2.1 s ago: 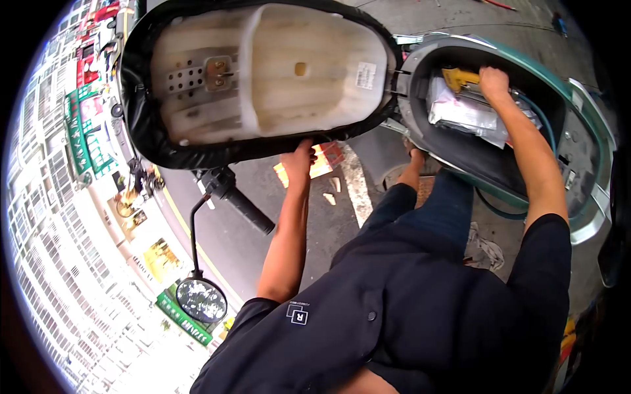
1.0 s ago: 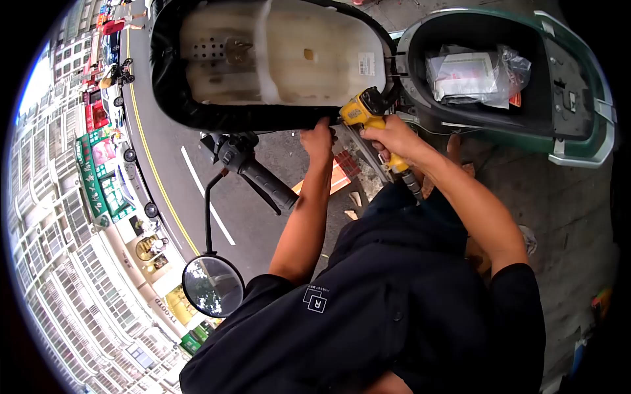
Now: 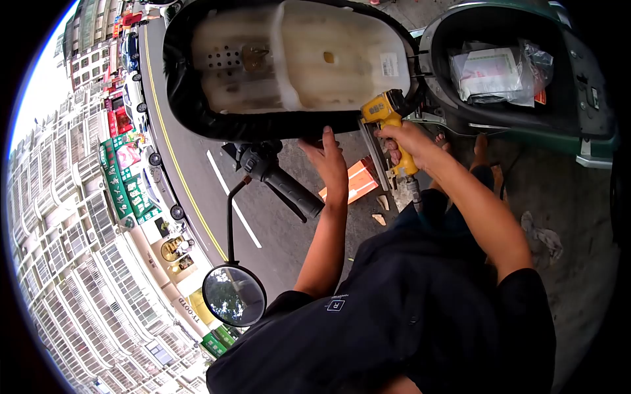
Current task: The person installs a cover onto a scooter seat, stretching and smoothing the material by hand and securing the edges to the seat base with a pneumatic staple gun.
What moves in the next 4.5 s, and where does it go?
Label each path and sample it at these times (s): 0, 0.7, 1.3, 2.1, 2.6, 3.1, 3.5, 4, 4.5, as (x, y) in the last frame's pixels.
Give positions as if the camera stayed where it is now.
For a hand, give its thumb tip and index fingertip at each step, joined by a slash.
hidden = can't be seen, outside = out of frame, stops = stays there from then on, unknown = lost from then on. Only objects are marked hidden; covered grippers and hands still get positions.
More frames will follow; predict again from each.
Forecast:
yellow pneumatic staple gun: (387, 126) (365, 123) (366, 122) (342, 117) (351, 115) (338, 119) (331, 118) (433, 64) (452, 116)
scooter seat with silver and black cover: (294, 64) (298, 61) (308, 55) (305, 54) (301, 53) (296, 58) (298, 56) (293, 64) (291, 78)
blue air hose: (424, 219) (411, 233) (420, 246) (416, 248) (418, 248) (419, 246) (419, 240) (463, 204) (486, 215)
left hand: (328, 126)/(312, 127) (299, 121)/(280, 120) (277, 121)/(256, 109) (211, 132)/(228, 110) (196, 146)/(217, 116) (197, 146)/(217, 117) (207, 143)/(227, 116) (277, 138)/(265, 119) (391, 121)/(387, 120)
right hand: (378, 132)/(382, 137) (354, 133)/(368, 140) (357, 135)/(360, 142) (333, 136)/(333, 146) (341, 131)/(329, 137) (330, 136)/(324, 145) (322, 136)/(323, 143) (429, 72)/(415, 76) (448, 122)/(446, 125)

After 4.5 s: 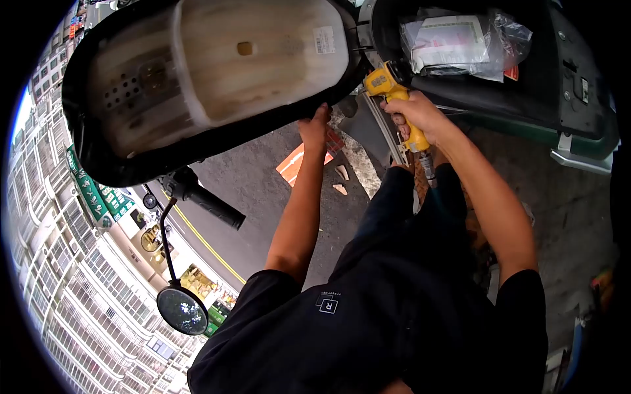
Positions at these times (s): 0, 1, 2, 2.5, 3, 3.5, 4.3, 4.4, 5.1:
yellow pneumatic staple gun: (392, 98) (354, 103) (486, 27) (487, 63) hidden hidden (489, 58) stops
scooter seat with silver and black cover: (207, 79) (209, 81) (210, 65) (206, 56) (440, 10) (467, 20) hidden hidden (240, 30)
blue air hose: (439, 202) hidden (508, 175) (489, 130) (484, 160) stops
left hand: (325, 105)/(322, 102) (320, 110)/(327, 108) (289, 145)/(282, 127) (66, 162)/(68, 159) unknown
right hand: (386, 106)/(385, 109) (348, 113)/(345, 114) (475, 22)/(478, 29) (489, 57)/(489, 60) unknown

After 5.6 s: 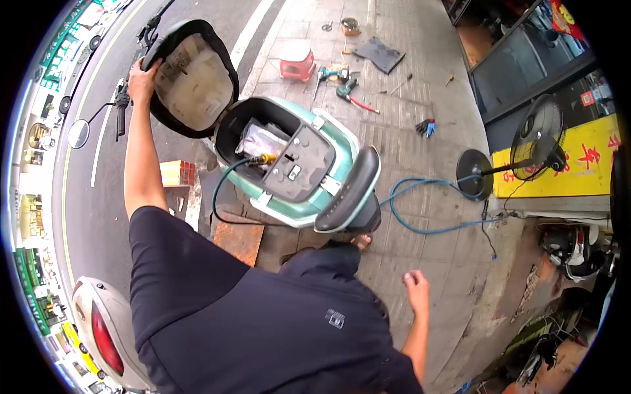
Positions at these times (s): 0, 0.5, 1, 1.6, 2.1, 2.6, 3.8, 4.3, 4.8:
scooter seat with silver and black cover: (189, 81) (188, 85) (188, 87) (174, 85) (171, 79) (168, 79) (191, 82) (212, 111) (184, 113)
left hand: (159, 60)/(141, 58) (152, 71)/(133, 76) (150, 81)/(130, 90) (134, 70)/(116, 84) (133, 65)/(116, 80) (247, 59)/(245, 64) (236, 71)/(236, 83) (237, 86)/(235, 96) (221, 72)/(219, 81)
right hand: (406, 277)/(407, 277) (455, 288)/(453, 294) (481, 121)/(483, 126) (412, 64)/(415, 67) (264, 27)/(265, 28) (232, 43)/(232, 45) (212, 65)/(207, 69) (207, 76)/(207, 79) (204, 73)/(208, 79)

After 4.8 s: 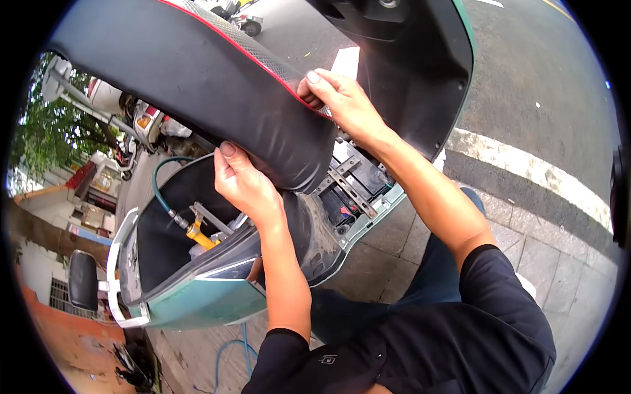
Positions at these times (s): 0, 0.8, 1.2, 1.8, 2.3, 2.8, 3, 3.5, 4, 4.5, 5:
scooter seat with silver and black cover: (212, 84) (236, 66) (238, 76) (230, 69) (298, 16) (297, 9) (294, 15) (296, 17) (301, 17) (324, 51) (350, 27)
left hand: (222, 144)/(247, 141) (263, 116)/(256, 100) (274, 125)/(256, 111) (257, 110)/(258, 96) (269, 100)/(273, 116) (271, 97)/(275, 102) (265, 102)/(268, 106) (302, 128)/(332, 114) (303, 111)/(317, 116) (298, 115)/(318, 114) (322, 118)/(334, 115)
right hand: (310, 77)/(305, 96) (332, 71)/(334, 75) (335, 83)/(338, 87) (343, 107)/(346, 113) (315, 100)/(295, 116) (300, 90)/(283, 106) (297, 92)/(276, 103) (308, 100)/(278, 108) (296, 108)/(269, 110) (305, 115)/(319, 79) (317, 117)/(331, 87)

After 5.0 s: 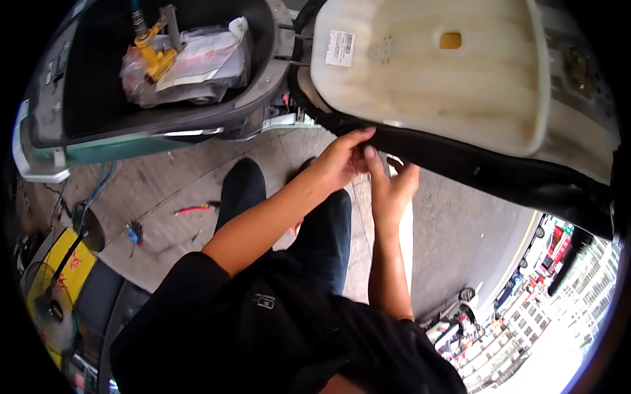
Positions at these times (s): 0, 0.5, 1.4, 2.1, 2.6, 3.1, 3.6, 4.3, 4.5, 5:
yellow pneumatic staple gun: (156, 51) (156, 51) (156, 51) (154, 39) (176, 37) hidden outside (392, 177) (378, 170) (373, 171)
scooter seat with silver and black cover: (458, 84) (462, 70) (460, 62) (464, 50) (465, 61) (481, 69) (484, 71) (468, 81) (468, 87) (461, 82)
blue air hose: outside outside outside outside outside outside (334, 199) (308, 108) (315, 97) (315, 84)
left hand: (368, 126)/(374, 134) (364, 131)/(378, 135) (367, 134)/(375, 136) (380, 138)/(369, 146) (383, 141)/(372, 148) (372, 140)/(365, 143) (368, 133)/(362, 138) (370, 136)/(368, 144) (372, 144)/(376, 150) (367, 157)/(373, 159)
right hand: (371, 150)/(396, 136) (381, 135)/(384, 139) (378, 138)/(383, 133) (110, 72)/(108, 65) (153, 20)/(159, 13) unknown

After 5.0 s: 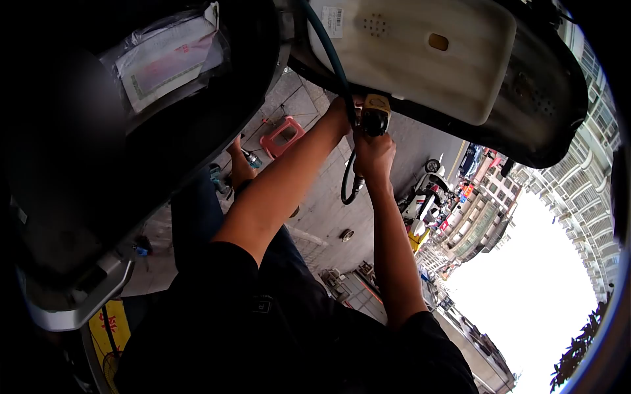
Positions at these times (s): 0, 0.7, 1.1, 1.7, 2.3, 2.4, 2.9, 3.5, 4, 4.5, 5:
yellow pneumatic staple gun: (374, 116) (431, 151) (429, 145) (422, 133) (370, 168) (361, 168) (314, 89) (594, 250) (216, 51) (148, 60) (182, 72)
scooter seat with silver and black cover: (439, 61) (449, 71) (452, 72) (448, 71) (454, 53) stops
blue air hose: (340, 74) (361, 115) (385, 110) (382, 101) (300, 118) (285, 116) (98, 137) hidden (98, 348) (154, 239) (152, 192)
left hand: (368, 108)/(373, 108) (381, 98)/(375, 104) (405, 105)/(393, 109) (400, 104)/(402, 103) (298, 101)/(323, 107) (290, 105)/(320, 109) unknown
right hand: (357, 130)/(365, 128) (410, 160)/(408, 167) (409, 158)/(409, 158) (406, 146)/(409, 150) (360, 185)/(362, 170) (352, 188)/(352, 170) (359, 85)/(340, 90) (585, 279)/(603, 245) (268, 24)/(209, 23) (152, 69)/(129, 75) (281, 128)/(270, 130)

